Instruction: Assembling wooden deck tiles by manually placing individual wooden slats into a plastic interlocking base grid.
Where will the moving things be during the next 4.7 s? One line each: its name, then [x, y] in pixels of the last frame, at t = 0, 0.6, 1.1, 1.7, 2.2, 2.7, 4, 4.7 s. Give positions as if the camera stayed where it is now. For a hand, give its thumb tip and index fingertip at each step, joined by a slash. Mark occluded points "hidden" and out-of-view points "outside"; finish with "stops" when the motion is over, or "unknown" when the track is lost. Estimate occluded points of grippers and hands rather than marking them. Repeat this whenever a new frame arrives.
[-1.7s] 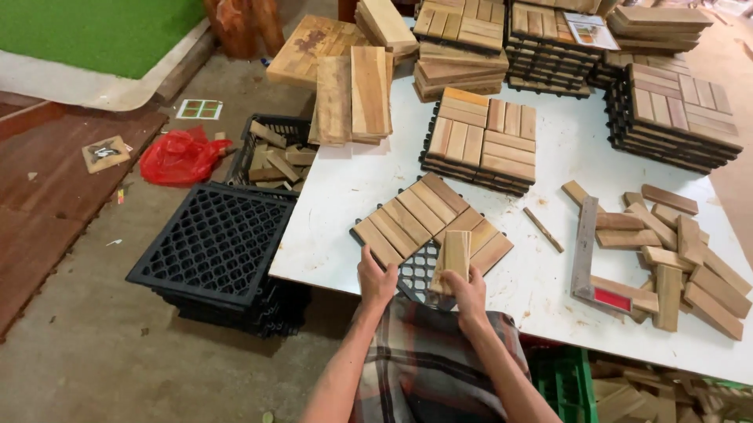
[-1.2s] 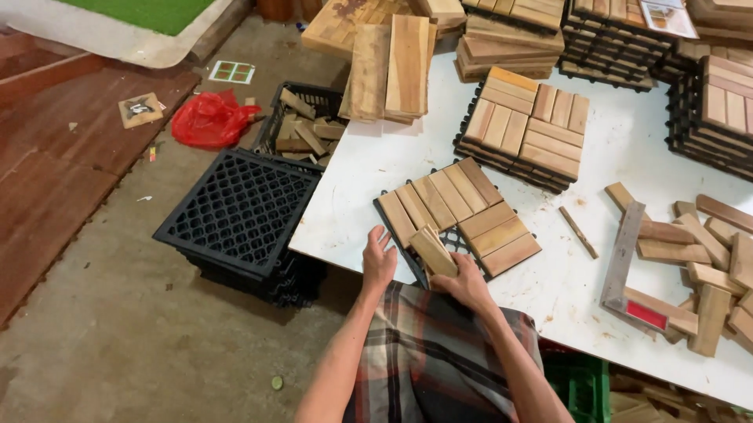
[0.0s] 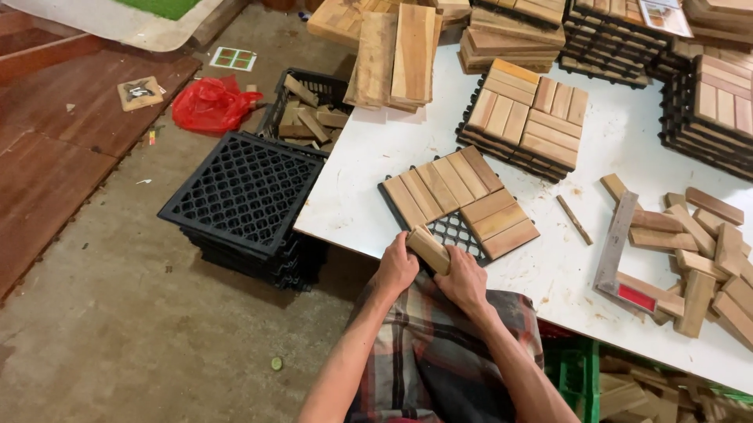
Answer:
light wooden slat: [428, 251] [428, 253] [428, 254] [443, 248] [451, 241] [487, 249] [467, 235] [477, 231]
left hand: [406, 256]/[407, 234] [403, 254]/[406, 234] [405, 253]/[408, 235] [404, 249]/[408, 237] [405, 249]/[411, 240] [389, 191]/[372, 173] [441, 240]/[430, 215] [435, 243]/[424, 216]
right hand: [439, 278]/[446, 249] [441, 281]/[448, 254] [437, 280]/[446, 256] [444, 274]/[458, 252] [449, 265]/[469, 243] [469, 264]/[485, 260] [462, 257]/[481, 247] [467, 248]/[487, 238]

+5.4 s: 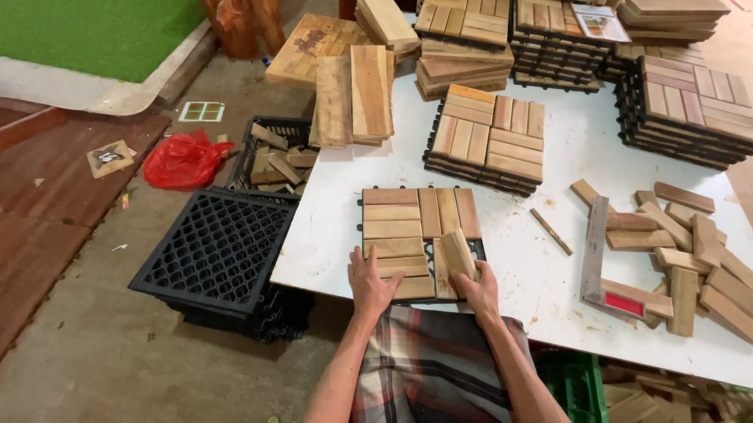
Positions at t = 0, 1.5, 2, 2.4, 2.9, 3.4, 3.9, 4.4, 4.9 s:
light wooden slat: [459, 256] [444, 261] [474, 260] [475, 260] [470, 259] [470, 258] [471, 259] [469, 261] [466, 265]
reddish-brown wooden slat: [442, 273] [452, 280] [483, 263] [481, 264] stops
right hand: [448, 272]/[464, 264] [440, 282]/[456, 266] [472, 280]/[487, 266] [473, 281]/[487, 267] [470, 283]/[482, 268] [474, 280]/[483, 265] [471, 278]/[484, 264] [471, 281]/[483, 267] [468, 289]/[483, 271]

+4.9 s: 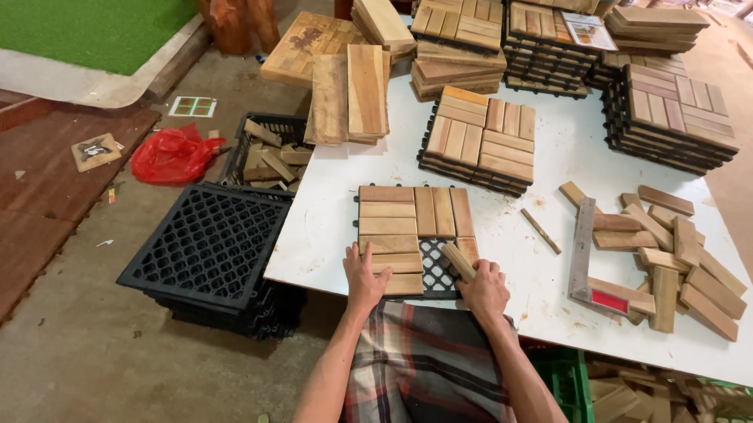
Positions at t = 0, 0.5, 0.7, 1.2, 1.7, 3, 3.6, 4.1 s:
light wooden slat: [459, 262] [471, 257] [455, 260] [442, 265] [436, 263] [443, 257] [433, 265] [429, 261]
right hand: [460, 285]/[475, 269] [466, 277]/[482, 265] [453, 268]/[469, 260] [429, 288]/[459, 266] [437, 290]/[453, 270] [441, 280]/[459, 261] [429, 287]/[449, 272] [421, 282]/[441, 265]

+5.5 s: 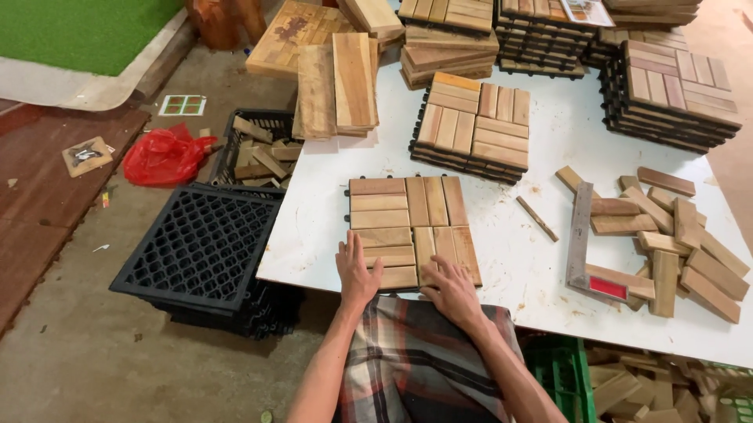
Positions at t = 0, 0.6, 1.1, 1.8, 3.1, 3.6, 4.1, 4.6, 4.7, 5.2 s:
right hand: [421, 292]/[420, 270] [403, 298]/[407, 275] [403, 298]/[405, 275] [400, 294]/[402, 271] stops

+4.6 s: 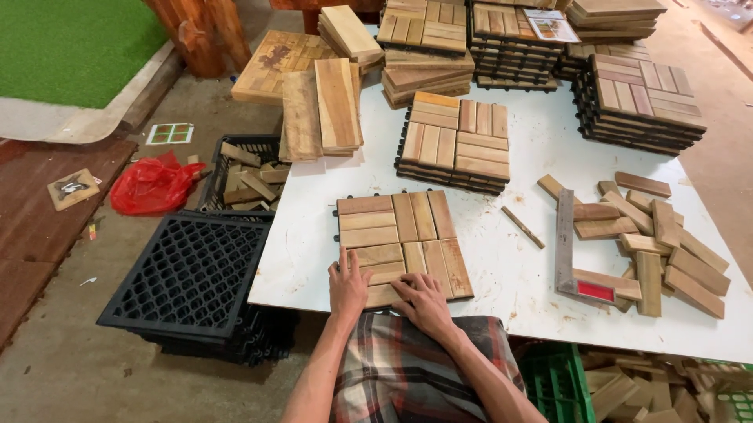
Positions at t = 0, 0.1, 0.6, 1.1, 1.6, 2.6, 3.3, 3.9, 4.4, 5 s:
left hand: [371, 270]/[353, 252] [371, 270]/[352, 252] [371, 271]/[353, 252] [371, 271]/[353, 253] [370, 271]/[353, 253] [370, 270]/[353, 252] [367, 274]/[344, 252] [363, 299]/[336, 261] [354, 294]/[336, 261] [353, 292]/[335, 263]
right hand: [392, 305]/[392, 284] [393, 305]/[392, 284] [393, 305]/[393, 284] [393, 306]/[393, 285] [394, 306]/[393, 284] [394, 306]/[392, 285] [386, 311]/[385, 285] [445, 315]/[461, 291] [448, 318]/[463, 311] [448, 318]/[463, 312]

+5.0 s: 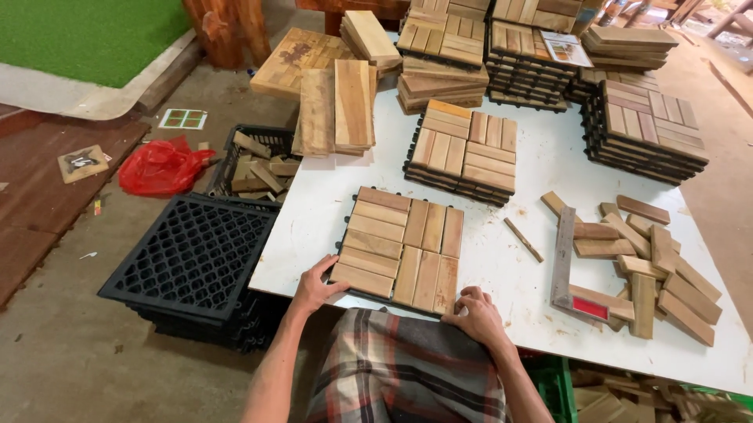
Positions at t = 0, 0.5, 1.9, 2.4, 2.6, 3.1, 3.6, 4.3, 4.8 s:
left hand: [351, 286]/[336, 256] [351, 283]/[336, 257] [355, 300]/[348, 284] stops
right hand: [442, 321]/[457, 316] [443, 321]/[456, 317] [461, 306]/[475, 290] stops

